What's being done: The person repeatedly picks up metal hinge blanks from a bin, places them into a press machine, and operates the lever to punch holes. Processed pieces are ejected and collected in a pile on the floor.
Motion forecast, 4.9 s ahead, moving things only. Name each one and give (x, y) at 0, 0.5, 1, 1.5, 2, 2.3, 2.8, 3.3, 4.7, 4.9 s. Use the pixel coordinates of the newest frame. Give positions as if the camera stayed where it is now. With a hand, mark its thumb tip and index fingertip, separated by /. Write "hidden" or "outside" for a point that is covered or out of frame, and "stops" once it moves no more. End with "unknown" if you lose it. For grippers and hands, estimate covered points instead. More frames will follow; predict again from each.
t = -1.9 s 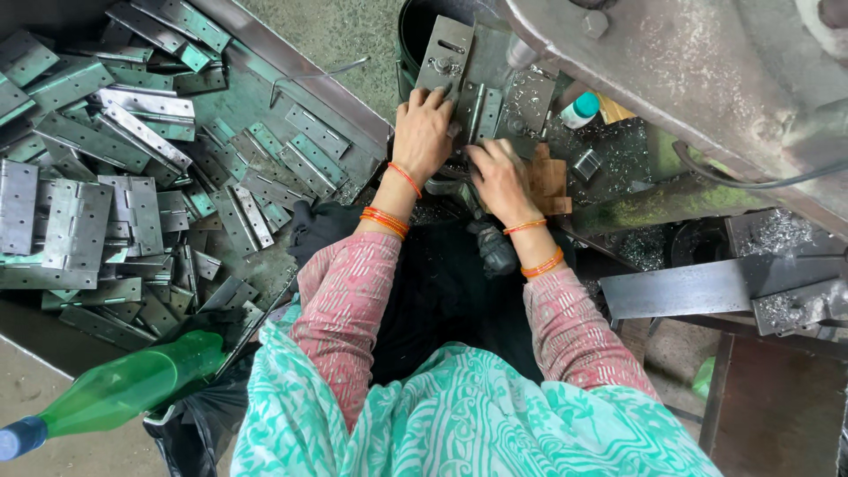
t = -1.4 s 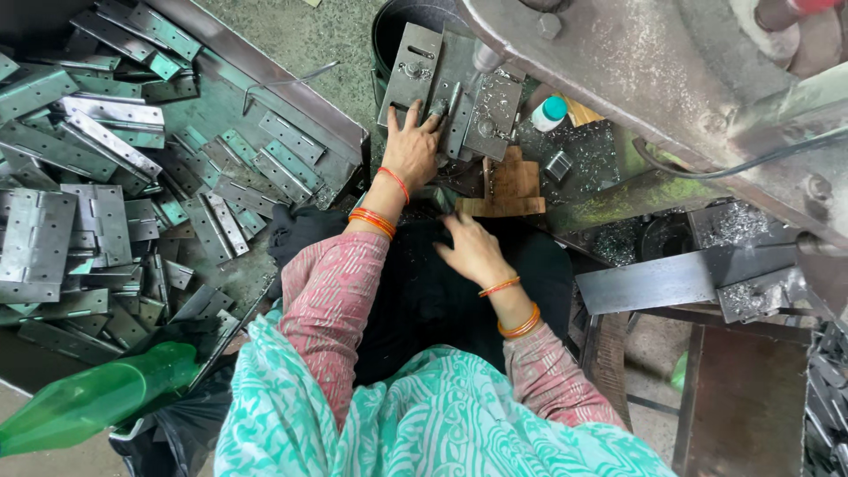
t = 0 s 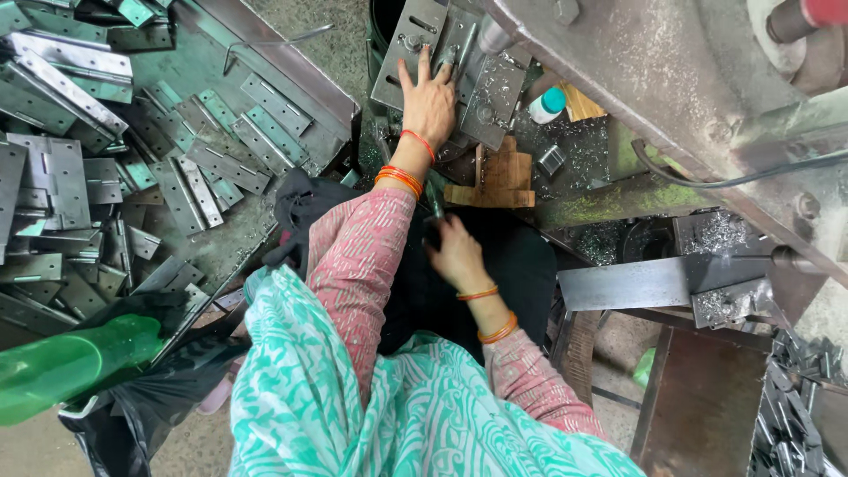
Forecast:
metal lever with black grip: (436, 209) (442, 190) (428, 223) (415, 199) (414, 198) (421, 196) (429, 199) (434, 207) stops
steel hinge: (461, 56) (474, 42) (472, 40) (253, 140) (273, 133) stops
steel hinge: (188, 193) (188, 193) (188, 193) (188, 193) (183, 183) (211, 172) (404, 98) (456, 98) (466, 71) (463, 69)
left hand: (448, 91)/(448, 78) (450, 93)/(446, 77) (450, 92)/(449, 74) (283, 165)/(267, 142) (210, 221)/(183, 200) (228, 200)/(197, 185) (415, 142)/(421, 105) (450, 150)/(448, 135) (435, 123)/(450, 113) (445, 117)/(446, 110)
right hand: (424, 245)/(430, 221) (435, 225)/(444, 203) (418, 251)/(422, 227) (421, 225)/(425, 206) (420, 224)/(424, 207) (423, 222)/(427, 205) (428, 224)/(434, 203) (429, 225)/(439, 204) (422, 243)/(426, 221) (423, 243)/(424, 219)

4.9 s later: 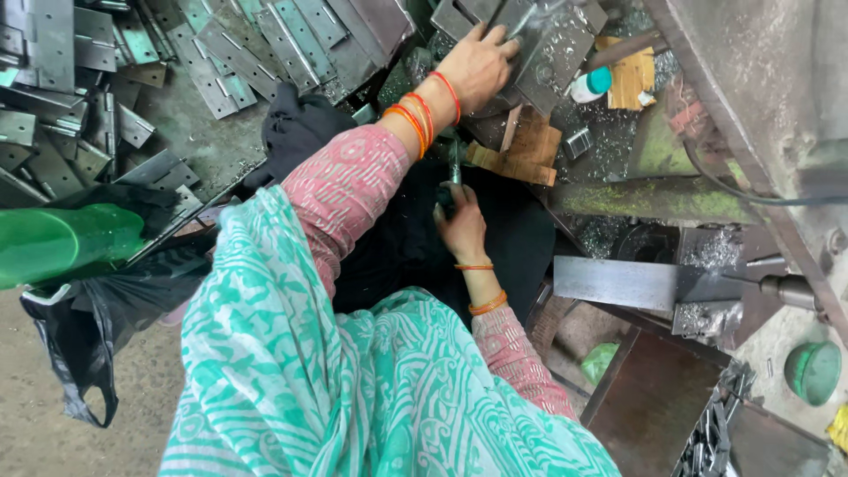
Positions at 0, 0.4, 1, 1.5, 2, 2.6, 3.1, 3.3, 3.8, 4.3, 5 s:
metal lever with black grip: (454, 172) (461, 161) (460, 164) (468, 154) (456, 172) (462, 154) (466, 162) (472, 164) (472, 164) (465, 145) (455, 168)
steel hinge: (519, 27) (523, 14) (530, 15) (536, 11) (543, 6) (507, 42) (516, 68) (513, 70) (511, 54) (505, 44) (517, 28)
left hand: (492, 75)/(495, 68) (495, 54)/(495, 44) (502, 50)/(499, 47) (503, 51)/(499, 41) (518, 33)/(514, 26) (473, 97)/(468, 88) (484, 81)/(498, 59) (487, 45)/(494, 27) (481, 17)/outside (471, 75)/(485, 50) (486, 56)/(482, 49)
right hand: (438, 206)/(445, 182) (445, 199)/(457, 176) (448, 201)/(465, 177) (452, 193)/(468, 167) (436, 212)/(445, 187) (449, 189)/(463, 165) (472, 167)/(484, 152) (515, 128)/(526, 112) (511, 104)/(520, 91) (458, 183)/(471, 154) (436, 207)/(448, 181)

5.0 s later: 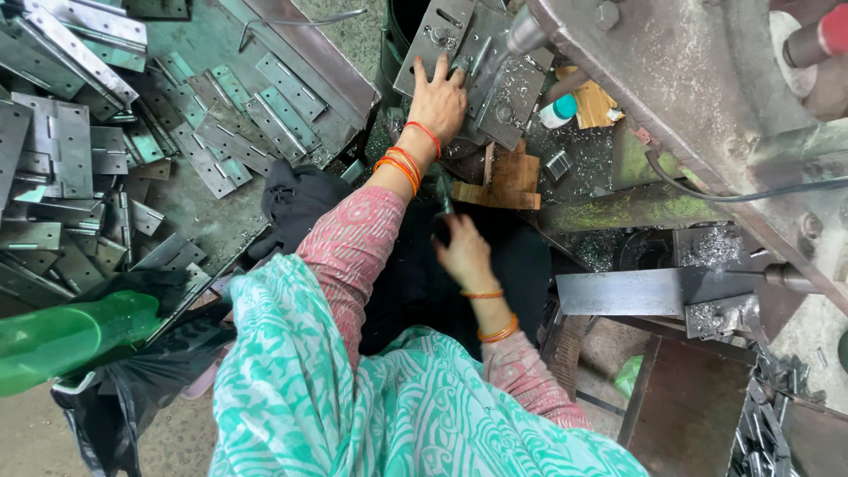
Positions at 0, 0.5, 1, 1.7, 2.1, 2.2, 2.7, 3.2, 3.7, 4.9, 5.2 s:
metal lever with black grip: (445, 201) (445, 195) (445, 189) (437, 199) (420, 184) (418, 182) (416, 182) (420, 182) (433, 181) (439, 190) (437, 198)
steel hinge: (482, 69) (485, 56) (490, 36) (450, 76) (207, 136) (203, 142) (200, 121) (205, 104) (211, 81) stops
steel hinge: (238, 138) (238, 138) (238, 138) (238, 138) (238, 138) (238, 138) (238, 138) (207, 96) (248, 56) (475, 64) (475, 60)
left hand: (458, 98)/(453, 92) (460, 91)/(457, 88) (468, 95)/(459, 83) (447, 93)/(436, 75) (257, 149)/(230, 133) (244, 153)/(209, 136) (255, 139)/(220, 111) (244, 120)/(194, 112) (278, 84)/(250, 69) (441, 106)/(441, 92) (450, 98)/(445, 88)
right hand: (432, 240)/(440, 215) (441, 230)/(452, 206) (436, 229)/(445, 204) (429, 231)/(436, 205) (426, 211)/(432, 193) (425, 211)/(431, 192) (422, 213)/(428, 194) (424, 213)/(429, 194) (431, 211)/(437, 194) (429, 231)/(438, 203) (425, 236)/(433, 210)

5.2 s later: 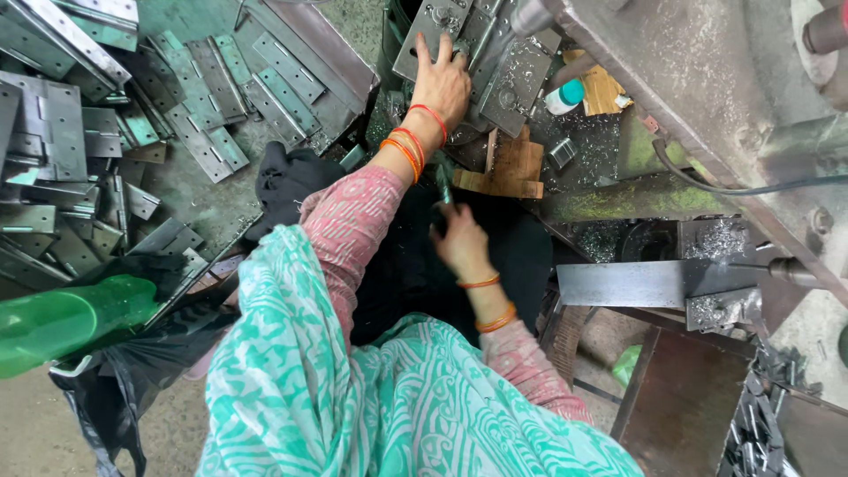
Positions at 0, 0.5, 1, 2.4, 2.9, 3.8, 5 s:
steel hinge: (488, 48) (490, 34) (501, 23) (471, 77) (488, 82) (475, 78) (484, 42)
left hand: (460, 87)/(456, 77) (465, 78)/(463, 71) (469, 78)/(466, 69) (447, 121)/(444, 104) (454, 69)/(456, 53) (453, 116)/(450, 92) (457, 79)/(454, 70)
right hand: (432, 229)/(441, 203) (443, 214)/(452, 192) (435, 226)/(445, 199) (441, 207)/(448, 185) (495, 134)/(509, 112) (461, 181)/(470, 146) (429, 231)/(435, 201)

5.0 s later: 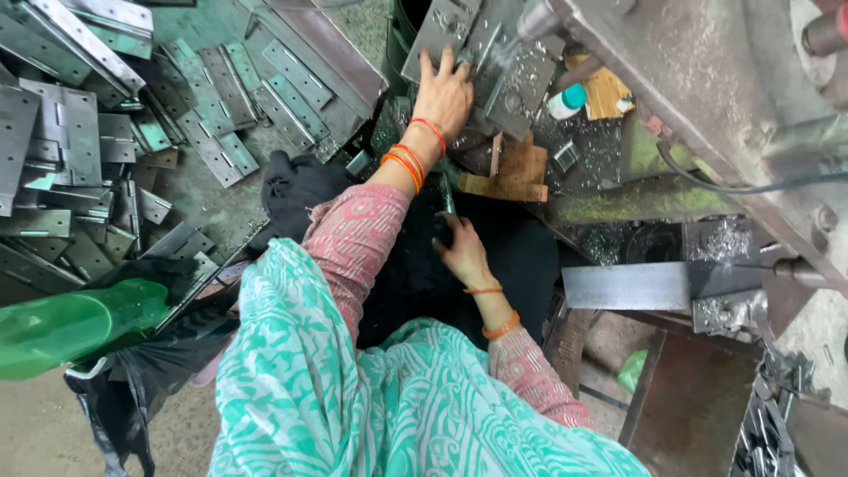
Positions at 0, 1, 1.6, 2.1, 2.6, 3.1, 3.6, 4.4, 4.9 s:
metal lever with black grip: (447, 201) (450, 197) (447, 206) (446, 205) (430, 195) (430, 194) (429, 194) (428, 194) (439, 195)
steel hinge: (490, 60) (508, 31) (512, 32) (504, 25) (230, 83) stops
steel hinge: (199, 87) (199, 87) (199, 87) (199, 87) (199, 87) (192, 128) (182, 131) (190, 129) (303, 59)
left hand: (463, 94)/(460, 85) (479, 78)/(475, 66) (481, 74)/(476, 61) (467, 80)/(469, 56) (252, 173)/(217, 160) (221, 176)/(170, 166) (224, 179)/(177, 170) (221, 159)/(167, 153) (317, 103)/(284, 72)
right hand: (436, 242)/(442, 212) (443, 234)/(450, 208) (438, 240)/(444, 218) (435, 237)/(438, 215) (441, 220)/(446, 201) (439, 220)/(444, 201) (436, 219)/(442, 199) (430, 222)/(438, 202) (438, 222)/(445, 201)

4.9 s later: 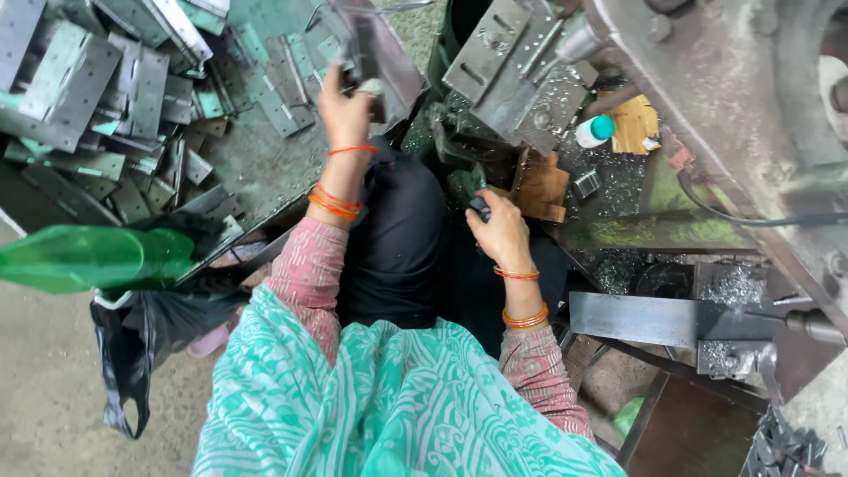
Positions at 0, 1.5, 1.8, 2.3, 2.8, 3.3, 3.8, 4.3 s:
metal lever with black grip: (474, 186) (483, 187) (472, 201) (478, 189) (478, 190) (465, 206) (471, 204) (476, 191)
steel hinge: (363, 56) (517, 92) (526, 83) (525, 83) (532, 77) (536, 68) (549, 54) (533, 59)
left hand: (374, 90)/(351, 57) (502, 103)/(507, 89) (506, 98)/(506, 90) (504, 106)/(499, 104) (505, 101)/(503, 98) (507, 103)/(504, 98) (521, 84)/(515, 78) (512, 92)/(511, 83)
right hand: (468, 211)/(478, 194) (471, 218)/(484, 197) (459, 229)/(469, 209) (464, 225)/(474, 206) (465, 225)/(475, 205) (449, 241)/(456, 219) (458, 233)/(467, 211) (466, 223)/(476, 204)

